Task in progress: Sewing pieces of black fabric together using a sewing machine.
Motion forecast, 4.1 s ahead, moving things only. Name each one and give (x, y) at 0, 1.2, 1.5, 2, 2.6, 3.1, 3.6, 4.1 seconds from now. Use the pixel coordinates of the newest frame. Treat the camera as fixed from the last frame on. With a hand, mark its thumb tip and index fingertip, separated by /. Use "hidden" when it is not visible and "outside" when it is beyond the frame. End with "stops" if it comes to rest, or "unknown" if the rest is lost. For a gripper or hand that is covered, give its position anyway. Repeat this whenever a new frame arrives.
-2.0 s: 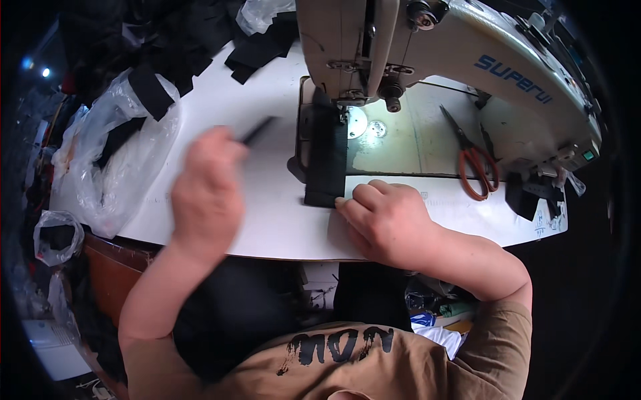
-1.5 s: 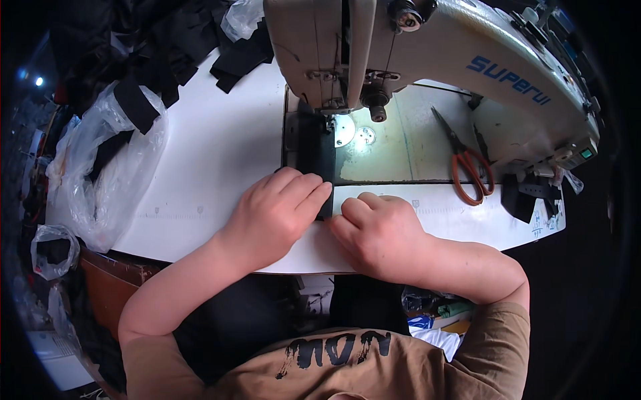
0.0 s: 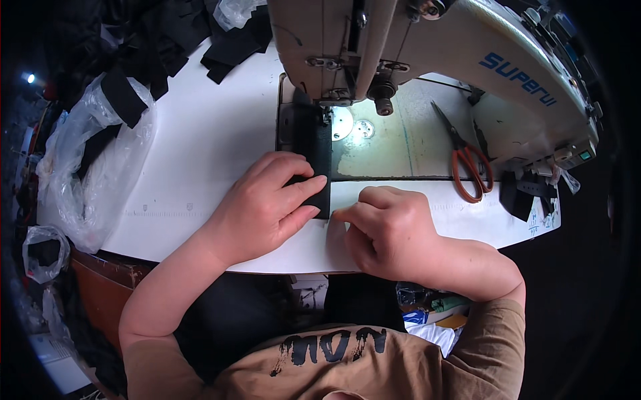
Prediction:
long black fabric strap: (312, 142) (310, 115) (309, 112) (309, 111) (309, 112) (243, 101) (241, 97) (235, 95)
small black fabric patch: (314, 192) (317, 136) (316, 125) (315, 118) (315, 117) (310, 134) (307, 121) (307, 112)
left hand: (306, 211)/(321, 183) (300, 150)/(302, 142) (296, 135)/(305, 124) (297, 127)/(303, 121) (292, 129)/(299, 119) (301, 160)/(306, 152) (298, 154)/(308, 137) (299, 152)/(307, 123)
right hand: (360, 227)/(343, 217) (362, 174)/(329, 145) (360, 170)/(332, 136) (359, 167)/(335, 137) (359, 167)/(337, 138) (358, 170)/(335, 148) (356, 169)/(331, 137) (357, 168)/(334, 136)

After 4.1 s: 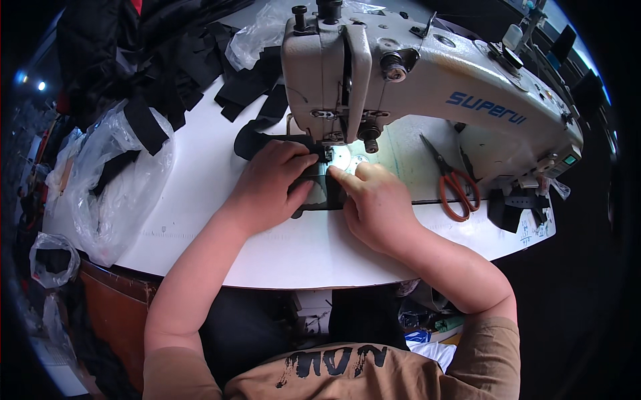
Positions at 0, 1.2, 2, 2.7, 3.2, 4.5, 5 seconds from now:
long black fabric strap: (248, 133) (250, 133) (310, 245) (304, 216) (305, 208) (367, 155) (375, 154)
small black fabric patch: (311, 149) (304, 160) (315, 172) (317, 161) (318, 153) (298, 152) (293, 146)
left hand: (304, 185)/(311, 159) (301, 179)/(309, 155) (306, 225)/(310, 208) (309, 185)/(315, 163) (312, 181)/(317, 155) (306, 188)/(315, 168) (300, 186)/(302, 157)
right hand: (355, 198)/(334, 170) (348, 193)/(330, 171) (340, 227)/(327, 218) (336, 217)/(330, 208) (346, 212)/(330, 198) (366, 178)/(378, 181) (327, 222)/(347, 218)

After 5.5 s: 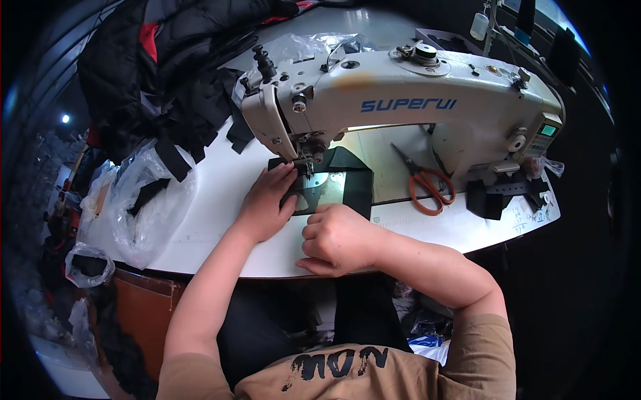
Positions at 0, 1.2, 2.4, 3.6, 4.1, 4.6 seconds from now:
long black fabric strap: (353, 168) (221, 247) (129, 350) hidden hidden hidden
long black fabric strap: hidden hidden hidden (189, 237) (313, 238) (312, 229)
left hand: (293, 199)/(293, 172) (176, 273)/(185, 266) (104, 282)/(108, 281) (188, 239)/(192, 221) (255, 175)/(248, 162) (238, 124)/(237, 135)
right hand: (307, 264)/(324, 253) (319, 237)/(339, 235) (330, 237)/(343, 232) (317, 234)/(303, 217) (324, 237)/(298, 225) (327, 244)/(300, 216)

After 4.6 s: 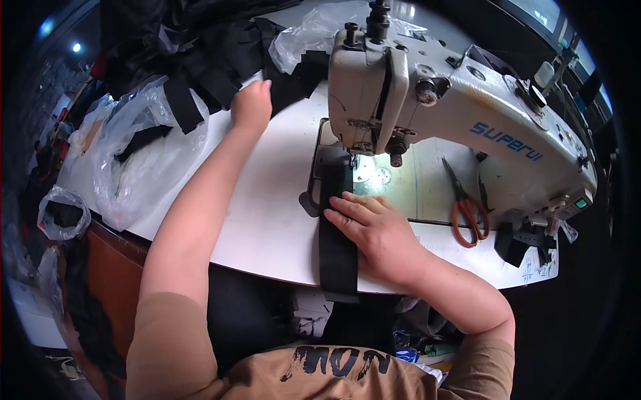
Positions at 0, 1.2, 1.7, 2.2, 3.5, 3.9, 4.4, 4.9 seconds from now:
long black fabric strap: (338, 228) (330, 236) (328, 238) (329, 237) (331, 234) (328, 235) (330, 219) (333, 221)
black fabric rectangle: (278, 92) (336, 194) (338, 198) (338, 196) (343, 191) (341, 191) (341, 180) (342, 181)
left hand: (268, 81)/(262, 94) (306, 222)/(339, 193) (311, 216)/(339, 193) (313, 214)/(340, 190) (318, 206)/(345, 183) (318, 207)/(342, 186) (326, 195)/(338, 186) (327, 186)/(339, 172)
right hand: (349, 248)/(329, 211) (345, 243)/(337, 224) (346, 253)/(336, 226) (345, 251)/(335, 225) (347, 242)/(336, 215) (349, 251)/(334, 220) stops

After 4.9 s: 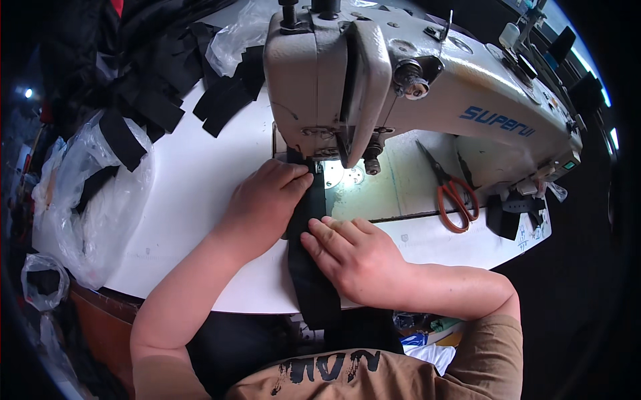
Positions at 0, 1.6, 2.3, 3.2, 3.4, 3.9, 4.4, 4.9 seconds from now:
long black fabric strap: (309, 235) (303, 194) (306, 197) (309, 196) (306, 195) stops
small black fabric patch: hidden hidden hidden hidden hidden (95, 188) (96, 182) (174, 224)
left hand: (295, 197)/(304, 178) (295, 258)/(283, 251) (297, 245)/(283, 244) (166, 195)/(162, 194) (106, 183)/(102, 174) (106, 188)/(105, 187) (102, 185)/(90, 183) (173, 234)/(159, 219)
right hand: (333, 266)/(309, 235) (320, 254)/(324, 244) (327, 250)/(339, 246) (352, 261)/(335, 255) (350, 262)/(334, 256) (352, 261)/(337, 256) (348, 259)/(340, 260) (344, 258)/(328, 254)

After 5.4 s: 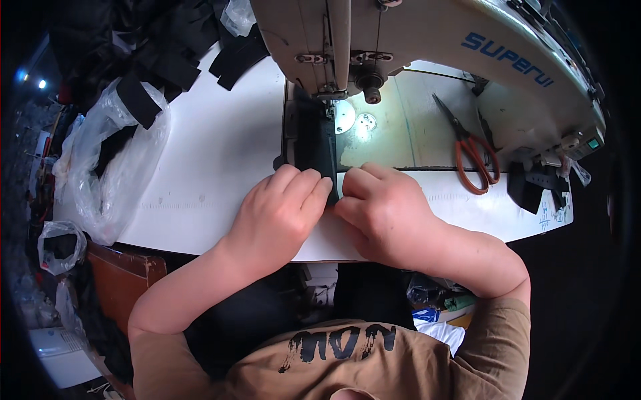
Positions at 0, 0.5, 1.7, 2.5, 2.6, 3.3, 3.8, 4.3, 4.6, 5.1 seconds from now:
long black fabric strap: (314, 140) (314, 134) (313, 132) (316, 109) (315, 105) (314, 105) (225, 113) (216, 107) (215, 103) (214, 97)
small black fabric patch: (325, 188) (319, 182) (318, 179) (321, 125) (321, 118) (320, 111) (315, 128) (311, 113) (310, 110) (303, 117)
left hand: (307, 205)/(322, 182) (309, 202)/(323, 178) (312, 202)/(323, 178) (310, 138)/(309, 126) (310, 129)/(308, 120) (303, 119)/(307, 110) (309, 156)/(313, 147) (302, 143)/(312, 127) (302, 142)/(312, 121) (288, 141)/(299, 115)
right hand: (356, 224)/(348, 214) (359, 228)/(339, 212) (363, 228)/(334, 205) (362, 171)/(333, 137) (362, 168)/(333, 130) (362, 168)/(336, 130) (363, 166)/(337, 138) (363, 161)/(335, 133) (362, 160)/(335, 133) (358, 157)/(334, 133)

